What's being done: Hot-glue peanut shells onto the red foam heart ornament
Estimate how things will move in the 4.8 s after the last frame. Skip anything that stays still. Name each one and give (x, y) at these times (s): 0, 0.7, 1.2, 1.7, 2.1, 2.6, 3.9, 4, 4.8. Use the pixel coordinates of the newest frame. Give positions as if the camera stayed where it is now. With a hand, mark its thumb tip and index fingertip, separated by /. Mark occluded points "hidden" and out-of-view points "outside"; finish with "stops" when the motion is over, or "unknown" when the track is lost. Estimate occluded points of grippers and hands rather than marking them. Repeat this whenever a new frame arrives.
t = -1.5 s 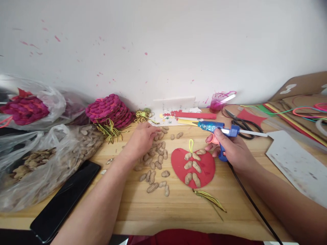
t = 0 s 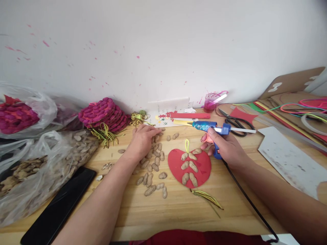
left hand: (151, 134)/(161, 131) (159, 133)/(165, 135) (160, 136)/(165, 135) (159, 134)/(164, 134) (161, 136)/(164, 137) (135, 128)/(138, 126) (138, 130)/(141, 129) (133, 129)/(136, 131) (139, 131)/(142, 130)

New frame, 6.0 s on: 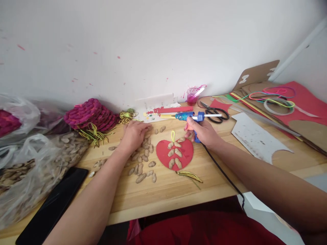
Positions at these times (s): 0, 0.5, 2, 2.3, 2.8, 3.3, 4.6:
blue hot glue gun: (191, 118) (191, 117) (185, 129) (184, 131) (184, 132) (184, 131) (191, 120)
left hand: (146, 128)/(151, 127) (147, 131)/(150, 129) (140, 128)/(141, 128) (140, 127)/(141, 128) (140, 127)/(140, 127) (138, 127)/(138, 127) (131, 125)/(130, 126)
right hand: (187, 117)/(186, 128) (187, 117)/(186, 128) (182, 139)/(181, 139) (182, 139)/(181, 140) (181, 139)/(181, 139) (181, 139)/(181, 139) (186, 131)/(187, 131)

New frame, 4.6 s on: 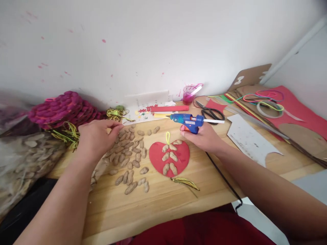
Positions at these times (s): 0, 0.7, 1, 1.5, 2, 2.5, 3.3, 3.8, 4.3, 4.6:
blue hot glue gun: (188, 121) (181, 131) (180, 130) (186, 122) (193, 118) (193, 116) (194, 115) (195, 114) (196, 113) (199, 111)
peanut shell half: (177, 142) (177, 142) (177, 142) (177, 142) (177, 142) (177, 142) (177, 142) (177, 142) (172, 138) (168, 134)
left hand: (119, 126)/(119, 126) (121, 126)/(119, 127) (121, 126)/(119, 127) (120, 125)/(119, 126) (111, 121)/(113, 116) (111, 121)/(112, 122) (125, 125)/(125, 128) (176, 141)/(175, 141) (178, 140)/(175, 142) (177, 142)/(176, 144)
right hand: (182, 133)/(182, 133) (177, 143)/(177, 142) (178, 142)/(176, 142) (182, 135)/(181, 135) (181, 128)/(185, 128) (182, 123)/(184, 126) (184, 122)/(187, 125) (184, 121)/(186, 123) (185, 119)/(188, 122) (188, 116)/(189, 120)

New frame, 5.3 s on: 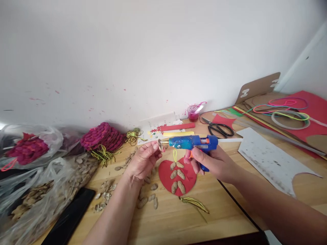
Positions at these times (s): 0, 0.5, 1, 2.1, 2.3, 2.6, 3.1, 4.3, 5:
right hand: (192, 148)/(191, 161) (187, 150)/(189, 160) (187, 150)/(190, 161) (187, 150)/(190, 161) (187, 150)/(190, 161) (188, 149)/(191, 160) (188, 149)/(191, 161) (188, 150)/(192, 161) (185, 155)/(194, 169)

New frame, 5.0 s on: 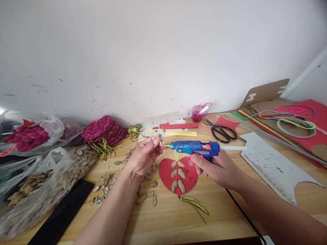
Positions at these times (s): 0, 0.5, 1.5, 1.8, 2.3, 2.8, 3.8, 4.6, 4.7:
blue hot glue gun: (197, 148) (196, 149) (196, 149) (196, 148) (195, 147) (200, 136) (200, 143) stops
peanut shell half: (160, 140) (161, 141) (161, 141) (161, 141) (161, 141) (180, 154) (189, 156) stops
left hand: (160, 140)/(159, 143) (160, 140)/(160, 143) (159, 139)/(158, 144) (159, 139)/(158, 145) (160, 140)/(158, 145) (180, 155)/(179, 152) (186, 159)/(186, 160) stops
right hand: (190, 155)/(198, 169) (190, 156)/(197, 169) (190, 155)/(198, 169) (190, 155)/(198, 168) (190, 153)/(197, 165) (189, 140)/(194, 146) (193, 152)/(192, 150) (196, 155)/(193, 151) (196, 156)/(193, 151)

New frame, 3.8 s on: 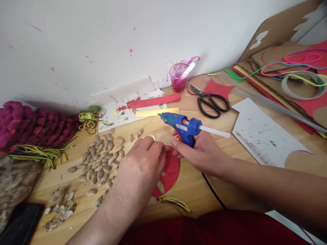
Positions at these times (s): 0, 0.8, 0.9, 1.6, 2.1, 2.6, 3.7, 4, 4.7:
blue hot glue gun: (182, 126) (182, 128) (181, 128) (181, 128) (182, 128) (182, 128) (180, 125) (182, 121) (193, 115)
left hand: (163, 152)/(164, 152) (165, 149)/(164, 150) (165, 149)/(164, 150) (164, 149)/(164, 151) (152, 144)/(156, 143) (161, 148)/(167, 148) stops
right hand: (172, 141)/(172, 136) (177, 145)/(173, 138) (177, 145)/(173, 139) (177, 145)/(172, 138) (176, 144)/(172, 138) (176, 145)/(172, 139) (177, 144)/(173, 137) (177, 143)/(173, 133) (180, 133)/(183, 122)

